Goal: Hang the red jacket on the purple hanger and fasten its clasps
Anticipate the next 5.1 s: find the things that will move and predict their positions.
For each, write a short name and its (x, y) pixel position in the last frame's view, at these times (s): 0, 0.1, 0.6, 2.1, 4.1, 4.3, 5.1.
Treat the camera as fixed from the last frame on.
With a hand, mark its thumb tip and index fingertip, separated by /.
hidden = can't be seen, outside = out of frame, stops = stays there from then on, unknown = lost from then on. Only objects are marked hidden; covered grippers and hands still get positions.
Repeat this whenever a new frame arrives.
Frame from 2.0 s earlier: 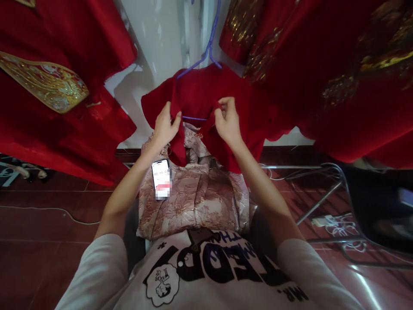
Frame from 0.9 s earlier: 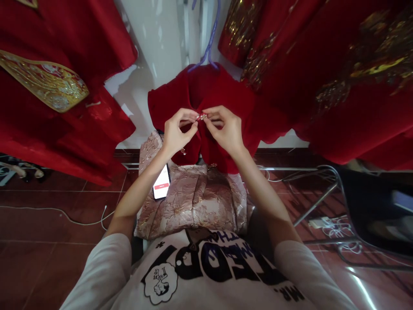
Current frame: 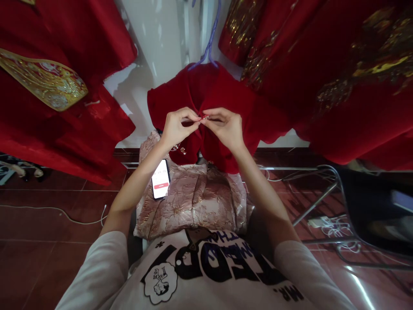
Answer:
left hand: (201, 122)/(197, 123) (201, 122)/(198, 123) (197, 124)/(195, 119) (196, 145)/(197, 142) (183, 155)/(185, 151) unknown
right hand: (199, 121)/(202, 114) (200, 121)/(202, 114) (204, 134)/(209, 116) (189, 156)/(208, 139) (200, 147)/(197, 149) (201, 156)/(199, 156) (189, 156)/(192, 153)

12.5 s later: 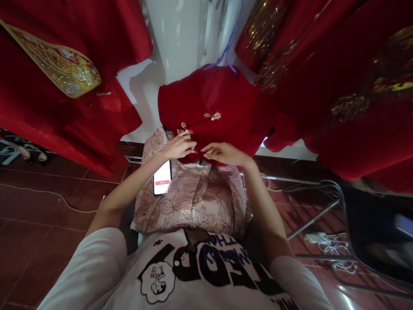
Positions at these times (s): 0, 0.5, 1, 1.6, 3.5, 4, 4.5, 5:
red jacket with jeweled clasps: (213, 112) (213, 112) (213, 112) (224, 110) (210, 113) (205, 119) (208, 130) (165, 128)
pink brocade dress: (194, 194) (194, 194) (194, 194) (194, 194) (195, 184) stops
left hand: (192, 151)/(191, 154) (186, 130)/(186, 131) (193, 129)/(189, 135) (217, 112)/(216, 108) (170, 94)/(161, 102) (165, 84)/(164, 97) (167, 126)/(166, 129) (203, 136)/(201, 140)
right hand: (204, 157)/(200, 155) (209, 153)/(205, 149) (211, 152)/(206, 148) (215, 151)/(210, 146) (256, 117)/(256, 127) (265, 106)/(263, 106) unknown

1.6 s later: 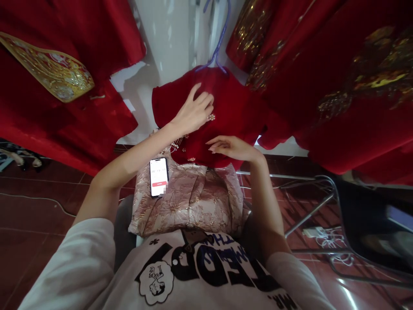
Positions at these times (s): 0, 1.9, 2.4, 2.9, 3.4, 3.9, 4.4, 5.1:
red jacket with jeweled clasps: (216, 110) (202, 114) (197, 120) (202, 131) (159, 130) stops
pink brocade dress: (192, 195) (191, 184) (191, 184) (191, 185) (190, 183) stops
left hand: (210, 112)/(209, 109) (163, 96)/(155, 104) (158, 87)/(158, 99) (161, 128)/(161, 131) (198, 136)/(196, 141) (197, 137)/(195, 143) (190, 126)/(189, 132) (154, 90)/(153, 97)
right hand: (210, 151)/(205, 146) (248, 117)/(249, 126) (256, 105)/(254, 105) unknown

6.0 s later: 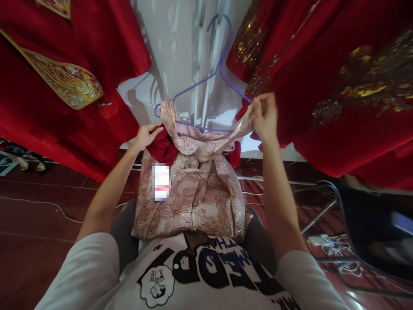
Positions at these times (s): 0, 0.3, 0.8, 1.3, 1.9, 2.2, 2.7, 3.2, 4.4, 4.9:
red jacket with jeweled clasps: (163, 147) (154, 130) (182, 119) (193, 114) (206, 117) (205, 118) (206, 114) stops
pink brocade dress: (194, 186) (194, 187) (192, 197) stops
left hand: (163, 127)/(157, 132) (146, 80)/(138, 99) (182, 96)/(173, 104) (181, 105)/(171, 110) (181, 106)/(172, 111) (178, 106)/(172, 112) (180, 105)/(175, 110) (206, 106)/(202, 113) (201, 133)/(198, 135) (202, 134)/(201, 137)
right hand: (255, 99)/(251, 103) (250, 101)/(248, 107) (229, 116)/(229, 122) (231, 109)/(231, 114) (258, 107)/(256, 111) (242, 110)/(239, 111) (211, 105)/(207, 102) (203, 122)/(205, 117) (205, 130)/(204, 124) (204, 133)/(205, 124)

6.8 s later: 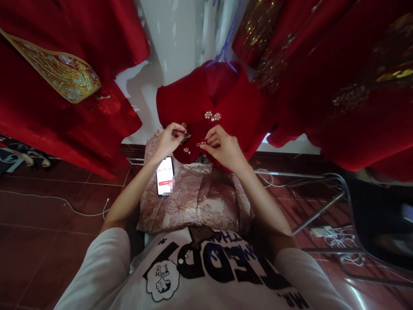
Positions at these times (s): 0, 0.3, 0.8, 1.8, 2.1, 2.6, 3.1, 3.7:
left hand: (182, 136)/(184, 131) (182, 137)/(185, 131) (185, 133)/(187, 129) (189, 157)/(192, 152) (187, 158)/(190, 157) (188, 156)/(187, 155) (187, 155)/(188, 156) (183, 152)/(184, 151)
right hand: (200, 147)/(208, 140) (195, 134)/(198, 132) (192, 132)/(192, 130) (204, 159)/(204, 157) (205, 163)/(207, 160) (191, 154)/(199, 153) (193, 155)/(197, 154) (193, 153)/(196, 155)

